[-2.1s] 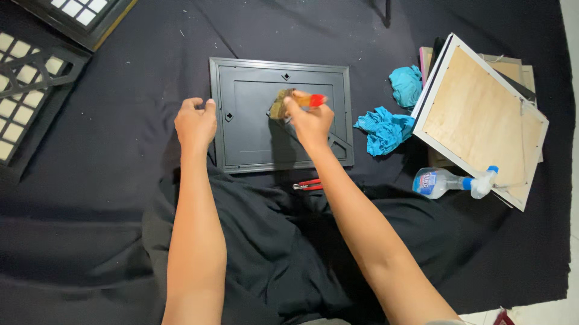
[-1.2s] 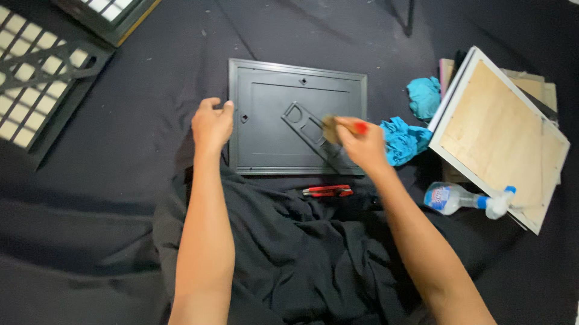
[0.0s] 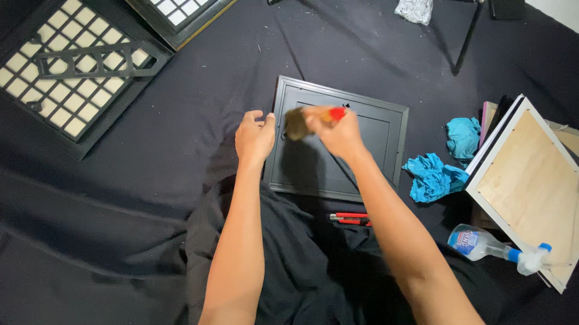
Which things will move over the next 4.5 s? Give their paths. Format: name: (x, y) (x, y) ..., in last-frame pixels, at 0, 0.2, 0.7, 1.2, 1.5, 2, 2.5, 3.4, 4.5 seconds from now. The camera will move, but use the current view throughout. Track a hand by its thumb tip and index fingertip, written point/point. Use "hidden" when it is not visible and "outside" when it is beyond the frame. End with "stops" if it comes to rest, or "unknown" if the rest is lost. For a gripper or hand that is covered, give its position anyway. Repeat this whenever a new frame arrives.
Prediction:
paintbrush with red-tipped wooden handle: (310, 120) (307, 109) (384, 141) (411, 171) (391, 185) (407, 193) (422, 193) stops
black picture frame with solid back: (337, 142) (337, 142) (337, 142) (337, 142) (337, 142) (337, 142) (336, 146) (340, 138) (161, 170)
left hand: (271, 114)/(258, 112) (269, 119)/(258, 117) (262, 121)/(250, 119) (256, 123)/(244, 136) (257, 124)/(237, 137) (258, 135)/(238, 130) (273, 146)/(246, 131) (282, 137)/(253, 137) (109, 238)/(88, 233)
right hand: (311, 117)/(308, 110) (303, 110)/(301, 102) (381, 139)/(379, 133) (392, 172)/(392, 163) (381, 177)/(379, 176) (392, 173)/(407, 167) (367, 163)/(380, 164) (383, 157)/(398, 163) (269, 134)/(285, 124)

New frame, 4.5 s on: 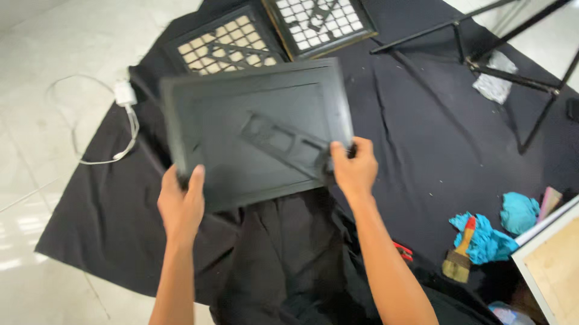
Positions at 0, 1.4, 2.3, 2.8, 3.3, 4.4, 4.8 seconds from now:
black picture frame with solid back: (260, 132) (167, 189) (165, 188) (166, 187) (180, 170) stops
black picture frame with cream grid back: (226, 50) (226, 50) (226, 50) (226, 55) (217, 78) (424, 168) (398, 160)
left hand: (198, 170)/(181, 165) (151, 255)/(137, 262) (206, 103)/(201, 108) (201, 96)/(194, 101) (178, 101)/(201, 119) (364, 140)/(356, 149) (347, 133)/(332, 141)
right hand: (337, 145)/(351, 143) (235, 171)/(235, 146) (239, 150)/(245, 143) (238, 144)/(246, 139) (271, 117)/(280, 107) (458, 205)/(451, 210) (422, 189)/(426, 192)

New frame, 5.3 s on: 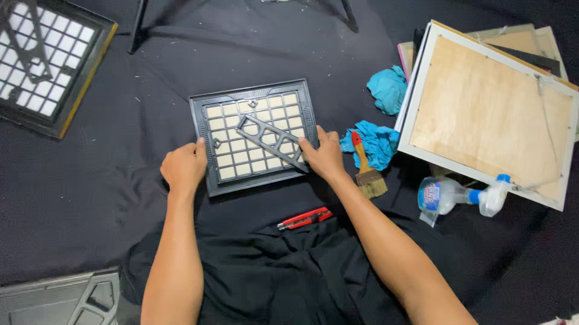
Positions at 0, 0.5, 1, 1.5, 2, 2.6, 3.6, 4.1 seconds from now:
paintbrush with red-tipped wooden handle: (365, 169) (364, 165) (339, 140) (259, 175) (275, 173) (302, 161) (299, 147) (262, 138)
left hand: (202, 139)/(198, 155) (211, 142)/(200, 154) (227, 152)/(201, 145) (230, 159)/(205, 145) (231, 160)/(205, 144) (228, 163)/(202, 148) (230, 161)/(205, 146) (233, 159)/(208, 145)
right hand: (300, 139)/(319, 125) (359, 155)/(376, 141) (345, 118)/(343, 118) (279, 183)/(269, 174) (292, 171)/(296, 167) (313, 159)/(315, 156) (312, 139)/(317, 141) (282, 124)/(290, 126)

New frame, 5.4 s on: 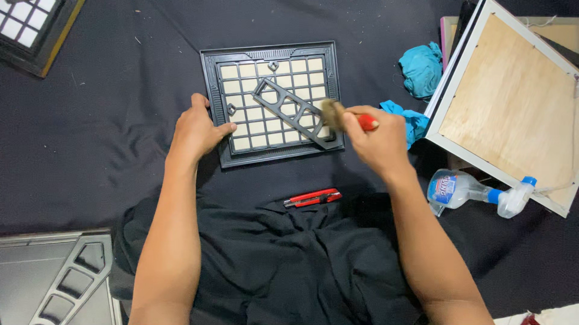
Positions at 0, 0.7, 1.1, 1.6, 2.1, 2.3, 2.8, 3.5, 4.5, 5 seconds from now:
paintbrush with red-tipped wooden handle: (347, 118) (320, 120) (324, 93) (243, 139) (235, 88) (225, 53) (234, 92) (218, 26) (326, 41) (351, 44)
left hand: (233, 126)/(206, 106) (238, 126)/(213, 106) (244, 126)/(218, 108) (319, 174)/(316, 135) (320, 172)/(313, 130) (320, 171)/(314, 131) (321, 170)/(313, 131) (312, 132)/(301, 116) (288, 129)/(265, 93) (286, 129)/(264, 92)
right hand: (346, 114)/(345, 112) (325, 112)/(323, 115) (322, 84)/(326, 86) (244, 126)/(248, 135) (222, 57)/(240, 68) (216, 34)/(229, 44) (224, 73)/(242, 89) (218, 18)/(218, 18) (335, 24)/(338, 30) (359, 25)/(358, 38)

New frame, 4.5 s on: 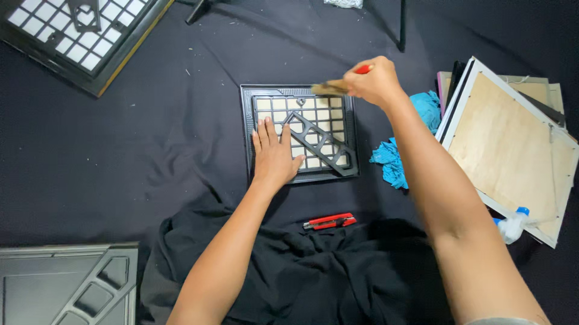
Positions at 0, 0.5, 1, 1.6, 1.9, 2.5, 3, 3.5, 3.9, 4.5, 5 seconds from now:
paintbrush with red-tipped wooden handle: (342, 84) (365, 89) (377, 145) (401, 143) (400, 153) (410, 174) (398, 198) (398, 174) (411, 175) (386, 178) (375, 171)
blue ribbed cloth: (390, 162) (390, 162) (390, 162) (390, 162) (390, 162) (390, 162) (390, 162) (390, 162) (390, 162) (390, 162) (407, 165)
left hand: (302, 158)/(284, 124) (301, 157)/(283, 124) (297, 157)/(283, 122) (310, 186)/(316, 161) (304, 187)/(312, 159) (302, 174)/(309, 156) (301, 156)/(313, 150) (311, 151)/(317, 142) (304, 159)/(311, 150) (262, 170)/(246, 140) (234, 152)/(210, 130)
right hand: (351, 71)/(352, 76) (371, 74)/(369, 84) (382, 131)/(382, 141) (377, 140)/(373, 148) (371, 145)/(370, 155) (381, 170)/(384, 180) (380, 200)/(374, 197) (372, 176)/(372, 169) (395, 166)/(397, 170) (358, 155)/(364, 141) (385, 155)/(391, 138)

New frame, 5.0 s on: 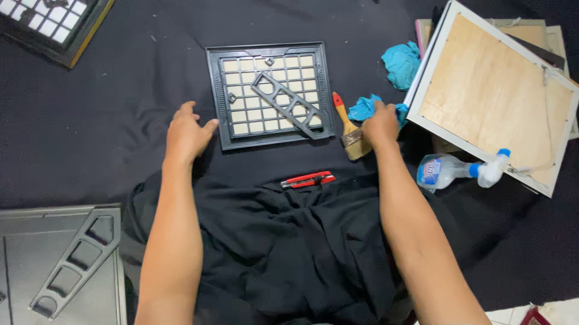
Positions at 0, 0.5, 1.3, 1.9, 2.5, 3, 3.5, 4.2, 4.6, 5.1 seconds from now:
blue ribbed cloth: (373, 109) (304, 132) (317, 148) (309, 145) (308, 141) (298, 148) (329, 124) (318, 151) (278, 156) (316, 151)
left hand: (215, 121)/(190, 101) (236, 124)/(220, 113) (242, 134)/(221, 113) (283, 145)/(263, 123) (298, 162)/(295, 146) (286, 140)/(275, 139) (311, 178)/(317, 165) (242, 126)/(223, 108) (238, 128)/(218, 101) (242, 127)/(222, 102)
right hand: (371, 116)/(377, 99) (295, 144)/(300, 142) (335, 144)/(340, 145) (314, 134)/(311, 133) (327, 132)/(324, 121) (305, 153)/(305, 151) (354, 107)/(331, 105) (300, 152)/(307, 151) (256, 168)/(256, 158) (296, 156)/(303, 151)

